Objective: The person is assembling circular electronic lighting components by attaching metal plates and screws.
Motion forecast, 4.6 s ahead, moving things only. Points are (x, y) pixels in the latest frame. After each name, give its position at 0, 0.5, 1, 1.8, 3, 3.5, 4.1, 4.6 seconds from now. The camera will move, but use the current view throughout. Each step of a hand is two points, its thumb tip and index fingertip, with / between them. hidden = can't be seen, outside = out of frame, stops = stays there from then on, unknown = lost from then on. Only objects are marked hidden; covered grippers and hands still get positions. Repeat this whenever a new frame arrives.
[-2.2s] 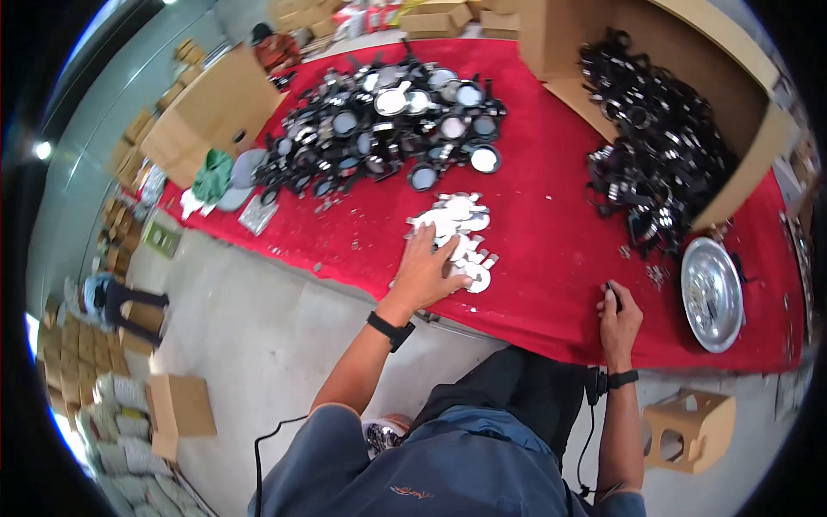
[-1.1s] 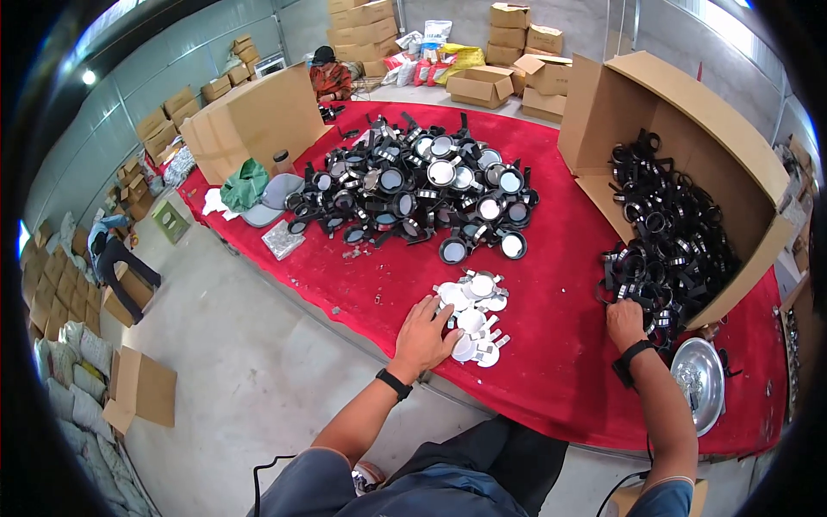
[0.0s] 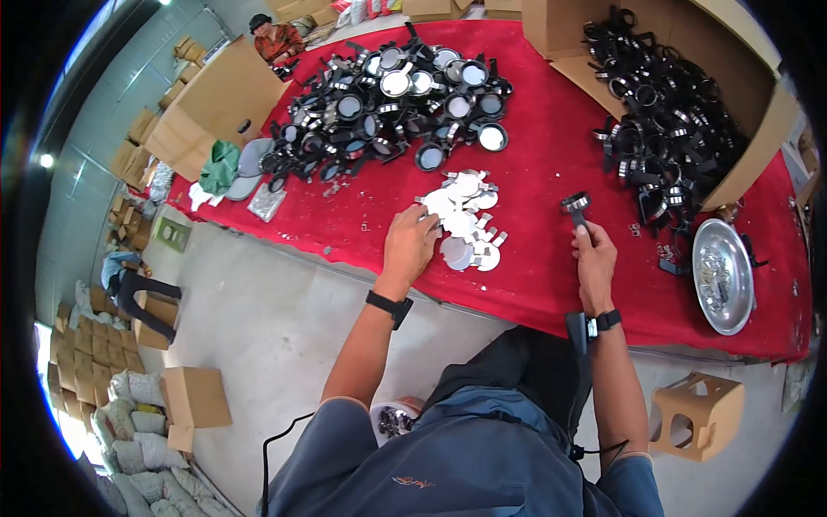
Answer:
black ring handle with metal band: (576, 207) (586, 231) (593, 230) (593, 230) (574, 236) (578, 240) stops
round metal plate with tab: hidden (436, 183) (561, 259) (570, 263) hidden hidden hidden hidden
left hand: (433, 232)/(433, 217) (411, 192)/(421, 187) (546, 286)/(555, 277) (574, 257)/(572, 265) (572, 249)/(560, 209) (575, 252)/(570, 223) stops
right hand: (580, 227)/(577, 223) (587, 263)/(593, 252) (554, 278)/(554, 267) (583, 296)/(589, 283) (610, 237)/(612, 231) (593, 250)/(595, 241) stops

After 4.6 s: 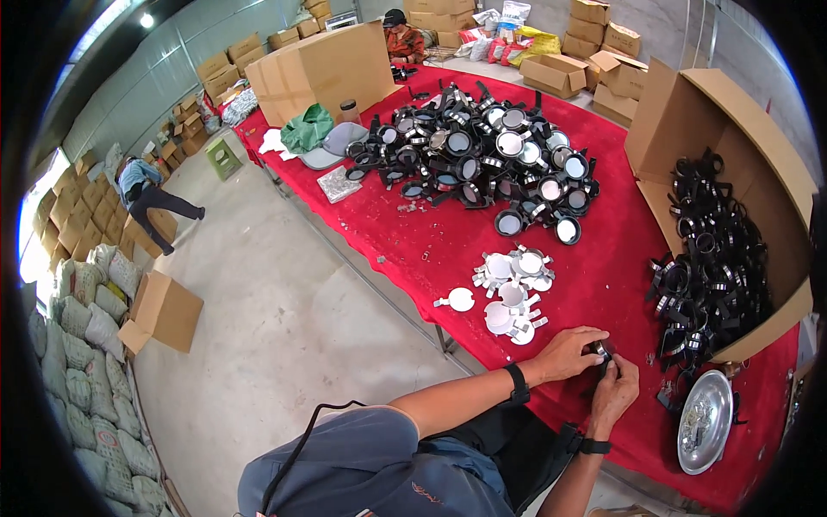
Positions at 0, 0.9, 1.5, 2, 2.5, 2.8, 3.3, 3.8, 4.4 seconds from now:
left hand: (598, 358)/(606, 332) (590, 356)/(603, 320) (594, 348)/(597, 315) (581, 380)/(600, 348) (588, 387)/(604, 355) (585, 383)/(602, 350) (591, 382)/(608, 349) (593, 377)/(610, 347) (593, 361)/(610, 350)
right hand: (613, 366)/(617, 356) (618, 359)/(621, 346) (609, 349)/(607, 345) (645, 386)/(647, 387) (657, 381)/(656, 384) (657, 384)/(661, 384) (664, 386)/(669, 381) (616, 369)/(617, 358) (616, 365)/(618, 355)

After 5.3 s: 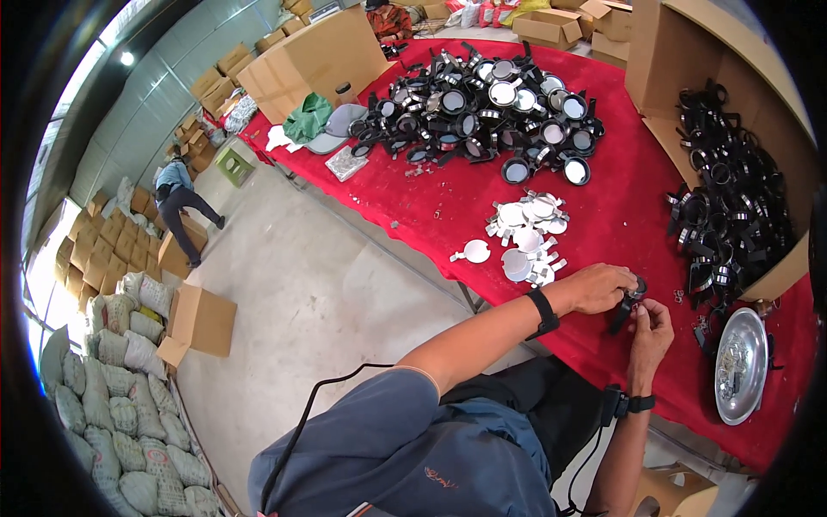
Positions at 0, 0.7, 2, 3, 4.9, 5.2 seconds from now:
right hand: (642, 307)/(642, 302) (639, 305)/(640, 297) (624, 309)/(629, 301) (629, 314)/(632, 307) (736, 365)/(743, 364) (729, 367)/(729, 369)

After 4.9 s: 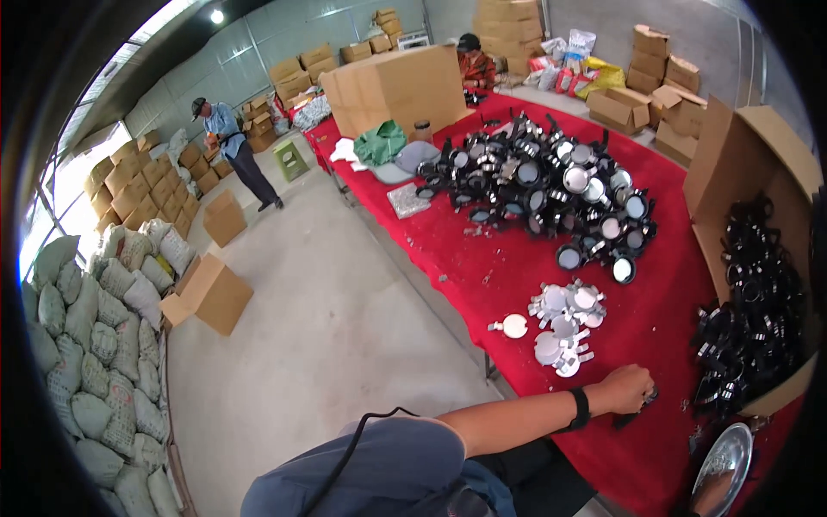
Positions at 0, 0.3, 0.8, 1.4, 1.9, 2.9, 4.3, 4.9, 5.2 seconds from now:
round metal plate with tab: hidden hidden (660, 398) (646, 385) (654, 394) stops
left hand: (641, 403)/(646, 404) (640, 399)/(643, 402) (643, 401)/(647, 403) (628, 389)/(642, 389) (639, 398)/(654, 390) (641, 401)/(655, 393) (642, 402)/(655, 397) (641, 401)/(654, 393) (636, 413)/(655, 394)
right hand: (720, 486)/(726, 486) (712, 487)/(712, 490) (719, 489)/(720, 493) (725, 474)/(722, 481) (677, 430)/(677, 426) (644, 415)/(645, 406) (647, 413)/(646, 412) (643, 426)/(653, 410) (691, 454)/(697, 447)

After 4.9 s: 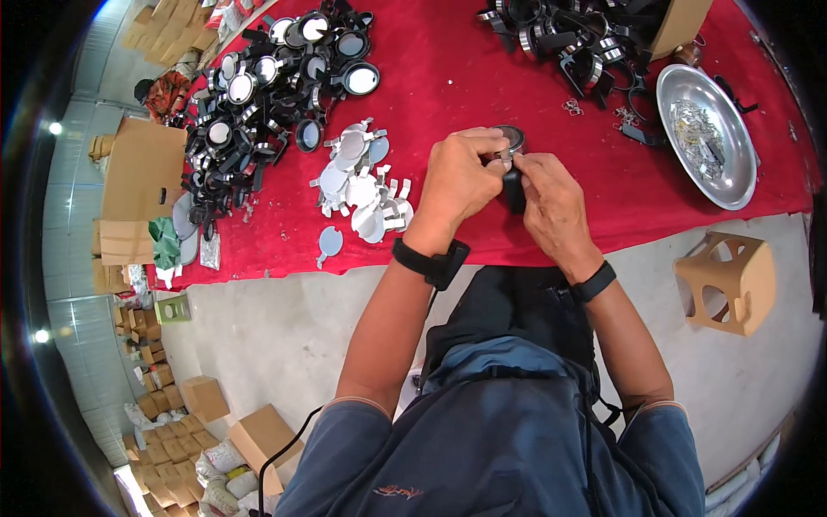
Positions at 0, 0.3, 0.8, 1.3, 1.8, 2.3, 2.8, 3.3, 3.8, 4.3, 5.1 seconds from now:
black ring handle with metal band: (512, 145) (508, 148) (508, 149) (522, 149) (526, 146) (516, 142) (521, 144) (480, 127) (399, 134) (191, 80) hidden
round metal plate with tab: (510, 137) (508, 138) (507, 138) (520, 138) (521, 136) (511, 136) (517, 134) (478, 117) (396, 116) (181, 78) hidden
small flat dark tool: (633, 132) (627, 131) (617, 130) (582, 142) (543, 157) (535, 154) (548, 168) (603, 150) (586, 161) (583, 163) (607, 159)
left hand: (500, 160)/(505, 138) (509, 175)/(507, 138) (513, 187)/(503, 137) (530, 183)/(520, 144) (526, 173)/(521, 138) (524, 172)/(519, 138) (536, 180)/(520, 139) (500, 172)/(469, 103) (365, 227)/(381, 110) (215, 77)/(193, 90) (500, 72)/(483, 53)
right hand: (532, 177)/(520, 155) (627, 137)/(625, 125) (628, 141)/(630, 138) (544, 155)/(538, 144) (529, 165)/(538, 149) (529, 161)/(539, 154) (556, 178)/(559, 172) (604, 141)/(596, 145) (587, 157)/(582, 158) (584, 158)/(578, 158) (615, 168)/(618, 150)

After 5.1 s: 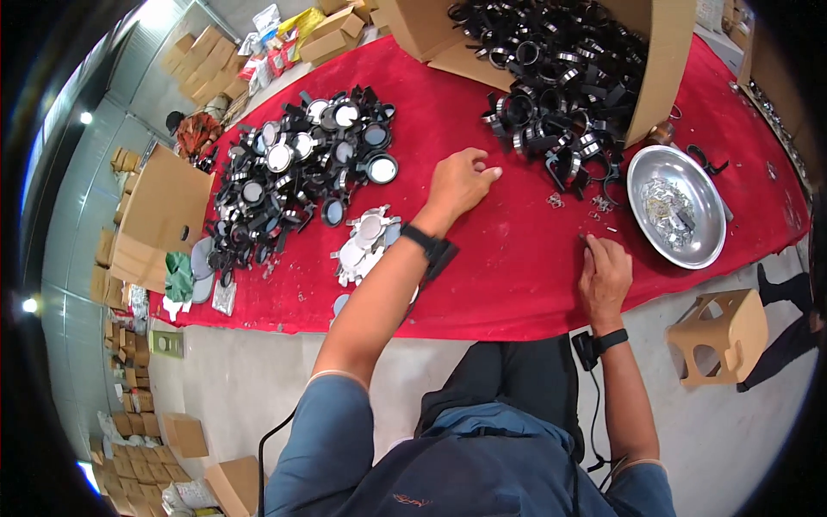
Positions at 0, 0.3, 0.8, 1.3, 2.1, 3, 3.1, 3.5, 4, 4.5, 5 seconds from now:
small flat dark tool: (585, 242) (581, 239) (592, 213) stops
black ring handle with metal band: hidden (512, 135) (446, 121) (484, 265) (497, 228) (497, 231) (499, 232) (503, 237) (503, 237) (503, 237) (513, 237)
round metal plate with tab: hidden hidden hidden hidden hidden (378, 265) (365, 232) (434, 313) (457, 337) (492, 318) (500, 233)
left hand: (493, 171)/(480, 153) (520, 139)/(508, 139) (432, 102)/(437, 117) (468, 270)/(474, 263) (369, 293)/(362, 275) (375, 260)/(376, 255) (366, 248)/(369, 245) (441, 280)/(447, 284) (468, 325)/(480, 300) (492, 303)/(505, 294) (508, 241)/(508, 221)
right hand: (590, 249)/(592, 233) (584, 256)/(589, 235) (573, 245)/(579, 230) (525, 273)/(514, 264) (504, 270)/(520, 249) (508, 266)/(520, 245) (515, 264)/(527, 244) (475, 288)/(471, 269) (482, 327)/(480, 314) (517, 325)/(511, 310) (581, 265)/(583, 253)

